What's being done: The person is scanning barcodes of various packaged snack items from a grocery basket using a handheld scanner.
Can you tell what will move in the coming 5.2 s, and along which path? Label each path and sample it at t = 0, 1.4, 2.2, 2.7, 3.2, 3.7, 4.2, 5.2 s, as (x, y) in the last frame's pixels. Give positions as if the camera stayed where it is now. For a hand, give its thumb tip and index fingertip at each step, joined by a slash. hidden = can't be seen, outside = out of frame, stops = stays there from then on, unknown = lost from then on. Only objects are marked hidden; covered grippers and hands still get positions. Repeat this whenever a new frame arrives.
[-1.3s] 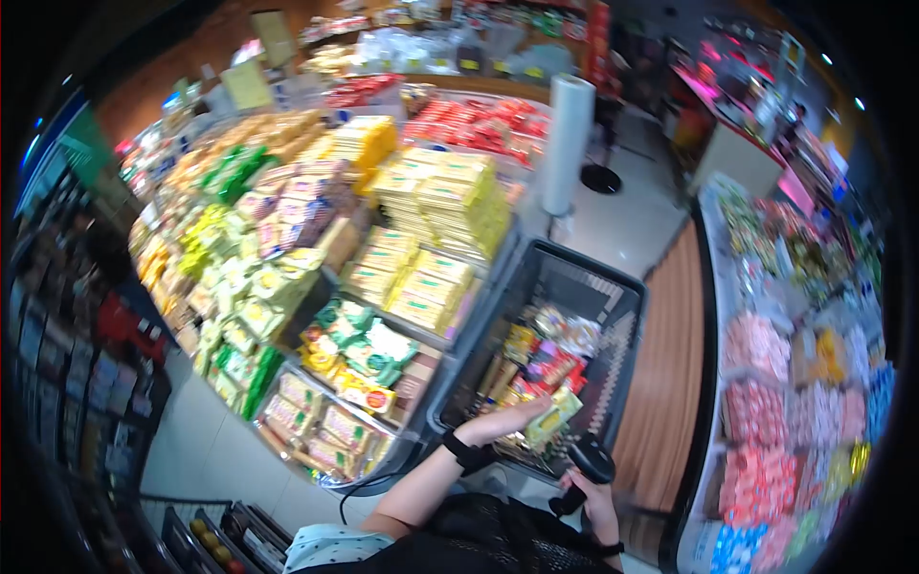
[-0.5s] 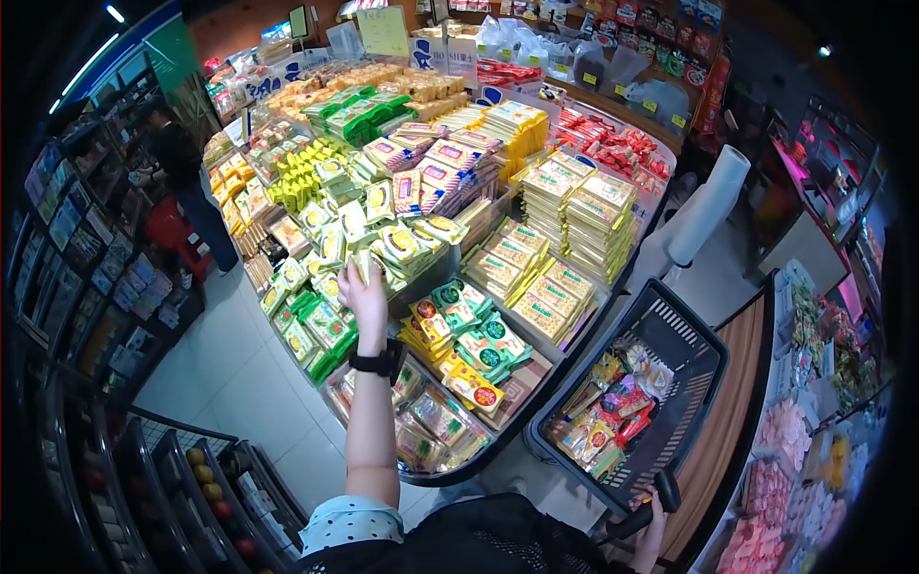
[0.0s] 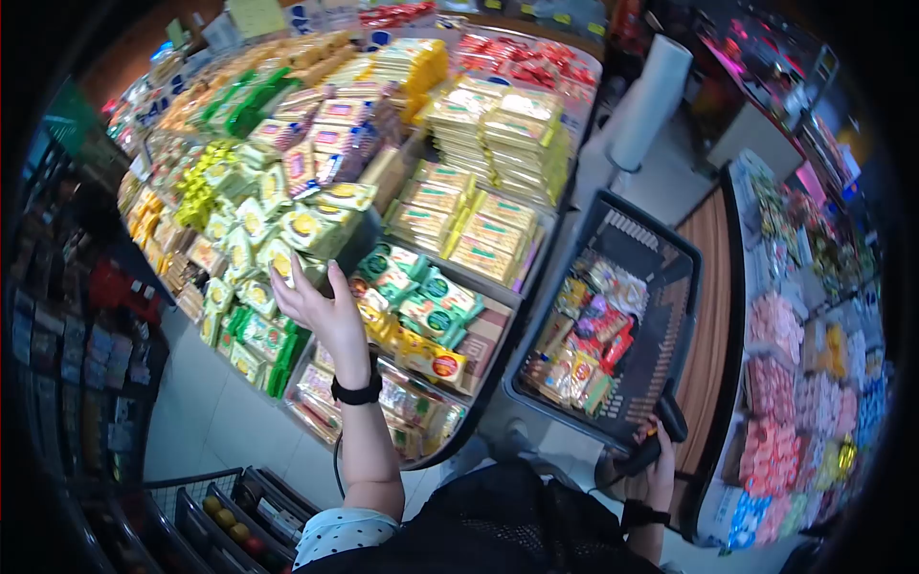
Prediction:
black handheld barcode scanner: (665, 426) (674, 422) (685, 429) (663, 433) (656, 435) (653, 425) (652, 419) (664, 401)
white cracker packet with striped ends: hidden hidden (607, 352) (617, 387) (557, 339) (282, 108) (342, 110) (357, 108)
left hand: (334, 267)/(298, 253) (572, 353)/(564, 350) (642, 397)/(622, 354) (630, 430)/(629, 389) (564, 395)/(554, 353) (283, 131)/(267, 101) (352, 141)/(336, 109) (581, 332)/(576, 323)
right hand: (662, 426)/(654, 417) (665, 442)/(660, 423) (675, 448)/(665, 434) (650, 450)/(651, 429) (641, 446)/(641, 438) (639, 433)/(640, 426) (641, 423)/(639, 419) (649, 413)/(651, 402)

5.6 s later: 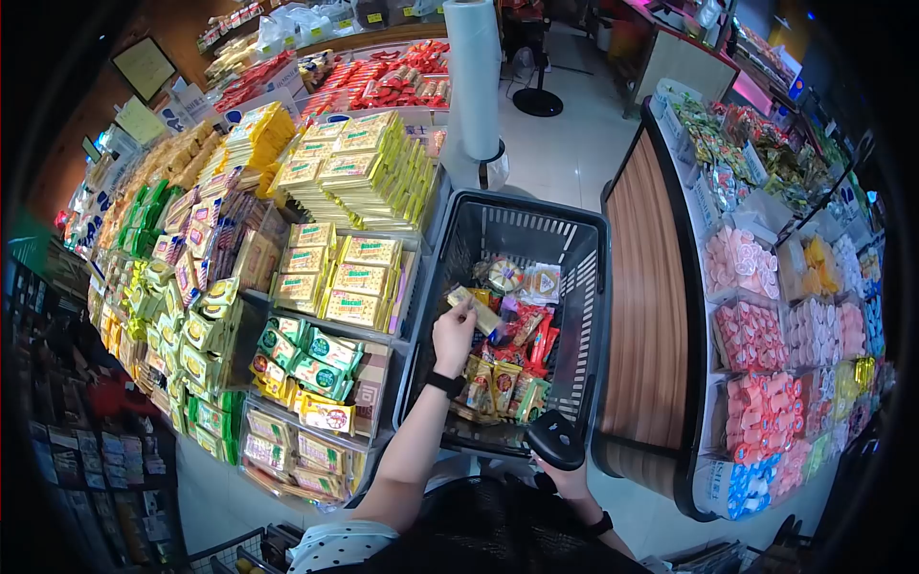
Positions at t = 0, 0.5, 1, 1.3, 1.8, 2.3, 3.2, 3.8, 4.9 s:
black handheld barcode scanner: (554, 442) (556, 447) (564, 431) (569, 427) (592, 413) (569, 441) (549, 417) (554, 426) (561, 428)
white cracker packet with striped ends: (475, 311) (503, 384) (527, 397) (534, 388) (432, 327) (203, 156) (223, 183) hidden hidden
clear packet of tan crackers: hidden hidden hidden hidden hidden hidden (452, 378) (483, 376) (522, 382)
left hand: (473, 311)/(467, 296) (501, 405)/(495, 376) (528, 419)/(514, 386) (537, 405)/(521, 374) (419, 332)/(388, 288) (198, 180)/(196, 153) (223, 195)/(217, 170) (475, 415)/(478, 403) (524, 364)/(521, 350)
right hand: (534, 459)/(545, 434) (537, 466)/(542, 441) (561, 451)/(563, 432) (570, 446)/(572, 429) (574, 427)/(571, 419) (549, 452)/(558, 435) (530, 430)/(539, 416) (534, 443)/(541, 428) (551, 450)/(558, 437)

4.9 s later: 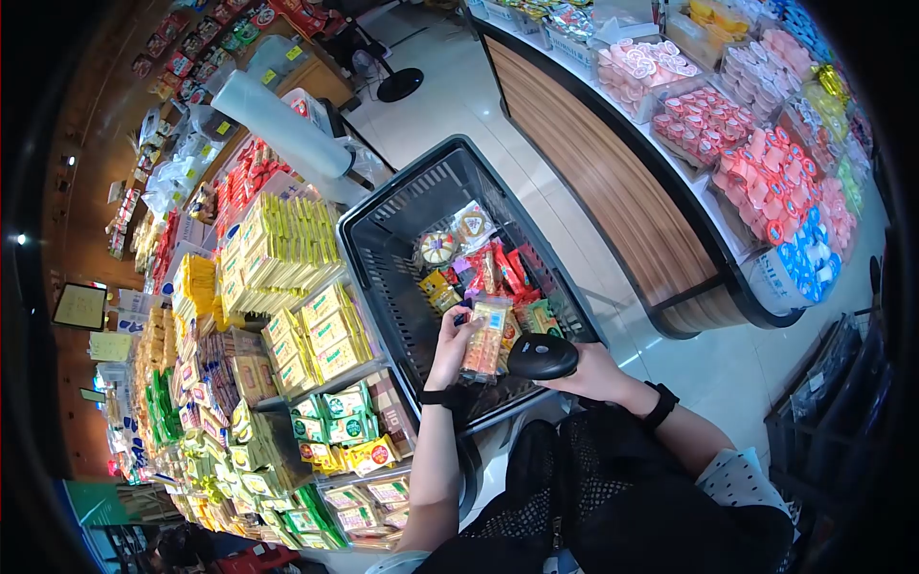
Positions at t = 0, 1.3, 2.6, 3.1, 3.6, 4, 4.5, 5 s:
black handheld barcode scanner: (543, 357) (548, 379) (548, 372) (550, 377) (555, 376) (555, 381) (558, 397) (559, 395)
clear packet of tan crackers: (488, 337) (388, 522) (398, 503) stops
clear packet of tan crackers: hidden hidden hidden (485, 349) (470, 372) (505, 376) (384, 473) (356, 515)
left hand: (476, 321)/(468, 311) (364, 534)/(360, 522) (492, 358)/(486, 346) (501, 368)/(494, 364) (426, 397)/(441, 385) (482, 415)/(481, 392) (393, 503)/(366, 495) (376, 519)/(352, 520)
right hand: (544, 385)/(549, 366) (546, 406)/(541, 388) (548, 399)/(544, 373) (552, 407)/(543, 375) (555, 407)/(545, 375) (555, 412)/(545, 380) (553, 425)/(543, 398) (555, 422)/(545, 393)

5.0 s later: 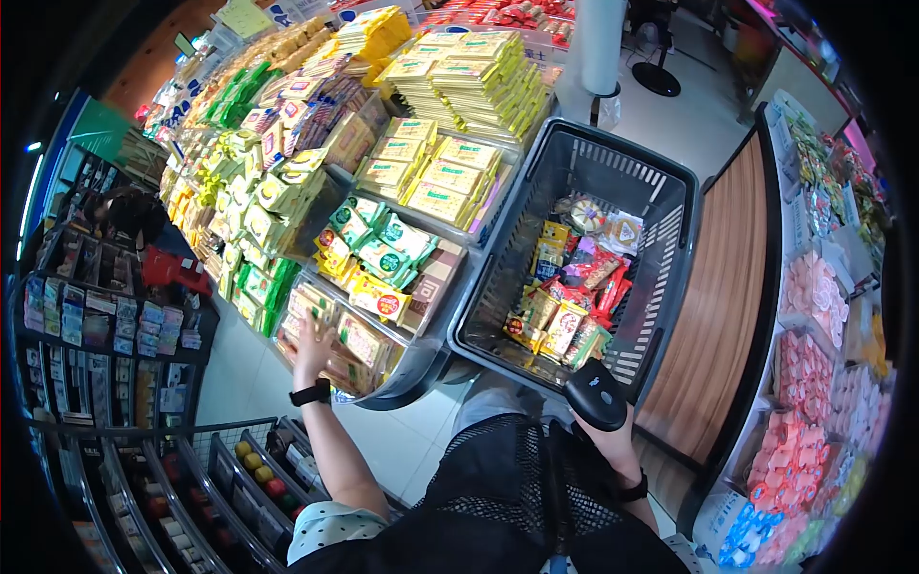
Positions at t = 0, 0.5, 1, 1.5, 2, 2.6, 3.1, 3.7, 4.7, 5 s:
black handheld barcode scanner: (596, 396) (597, 391) (588, 391) (597, 387) (597, 391) (592, 388) (593, 379) (612, 372) (604, 352) (605, 350)
yellow snack packet with red circle: (540, 311) (540, 311) (540, 311) (551, 292) (555, 331) (515, 336) (370, 285) (380, 287) stops
yellow snack packet with red circle: (563, 329) (563, 329) (563, 329) (563, 329) (563, 329) (563, 329) (563, 329) hidden (569, 307) (572, 291)
left hand: (331, 332)/(309, 312) (579, 296)/(569, 284) (534, 342)/(539, 322) (559, 278)/(561, 274) (560, 359)/(546, 342) (498, 354)/(483, 337) (375, 300)/(370, 287) (512, 268)/(505, 243) (567, 321)/(556, 278) (576, 290)/(566, 257)
right hand: (572, 411)/(588, 384) (574, 410)/(589, 382) (572, 413)/(587, 379) (577, 406)/(592, 375) (575, 407)/(587, 380) (570, 409)/(584, 384) (568, 387)/(578, 369) (590, 374)/(590, 369) (583, 361)/(590, 350) (582, 359)/(591, 347)

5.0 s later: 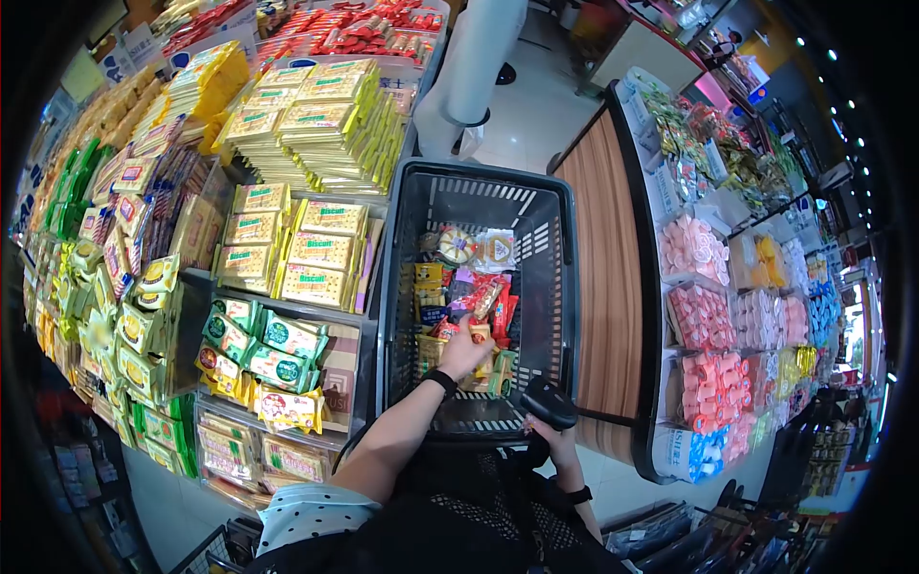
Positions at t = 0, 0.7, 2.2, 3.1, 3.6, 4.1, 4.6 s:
black handheld barcode scanner: (549, 406) (541, 406) (568, 420) (568, 409) (546, 413) (557, 420) (555, 412)
yellow snack packet with red circle: (480, 342) (493, 370) (212, 358) (219, 372) stops
yellow biscuit packet with green lettering: hidden hidden (478, 402) (485, 356) (480, 354) (507, 360) (501, 352)
left hand: (489, 346)/(466, 313) (503, 334)/(535, 351) (228, 356)/(197, 364) (485, 371)/(473, 363) (473, 389)/(460, 350) (489, 352)/(508, 362) (477, 349)/(503, 358)
right hand: (531, 422)/(534, 407) (525, 422)/(529, 406) (556, 430)/(553, 423) (552, 426)/(553, 410) (530, 433)/(532, 416) (543, 438)/(545, 419) (540, 428)/(537, 419)

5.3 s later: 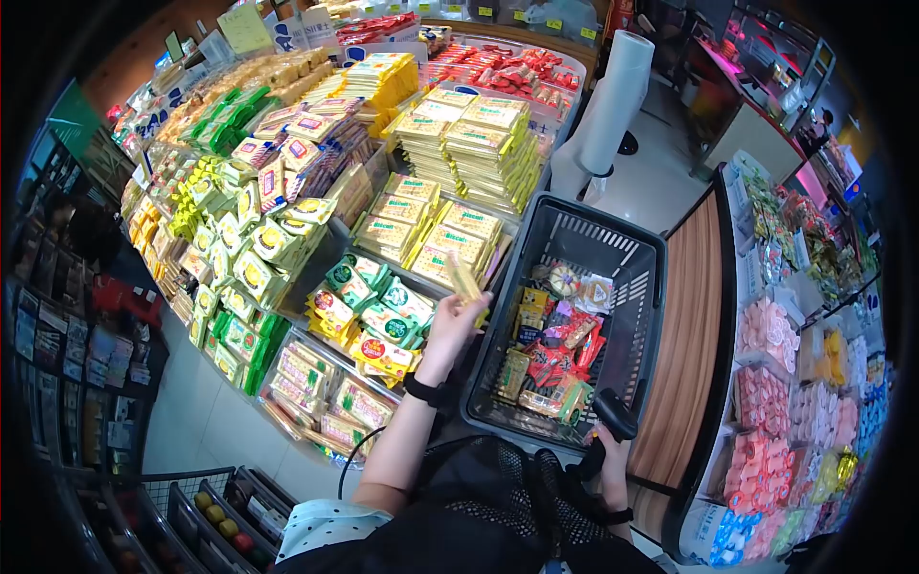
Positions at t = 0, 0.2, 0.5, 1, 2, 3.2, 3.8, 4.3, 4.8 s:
black handheld barcode scanner: (612, 416) (612, 417) (614, 415) (616, 413) (612, 403) (627, 393) stops
yellow biscuit packet with green lettering: (464, 283) (445, 271) (449, 262) (470, 237) (478, 228) stops
yellow biscuit packet with green lettering: (513, 375) (513, 375) (513, 375) (513, 375) (513, 362) (583, 356) (445, 240) (435, 248) (434, 245)
left hand: (485, 297)/(477, 299) (468, 270)/(444, 283) (462, 266)/(441, 279) (495, 251)/(495, 251) (540, 374)/(527, 345) (602, 321)/(619, 345) (472, 231)/(425, 232) (474, 222)/(428, 221) (461, 235)/(424, 232)
right hand: (597, 427)/(600, 418) (596, 428)/(599, 418) (603, 423)/(602, 419) (607, 423)/(606, 417) (596, 416)/(599, 403) (611, 404)/(614, 393) (615, 411)/(618, 399) stops

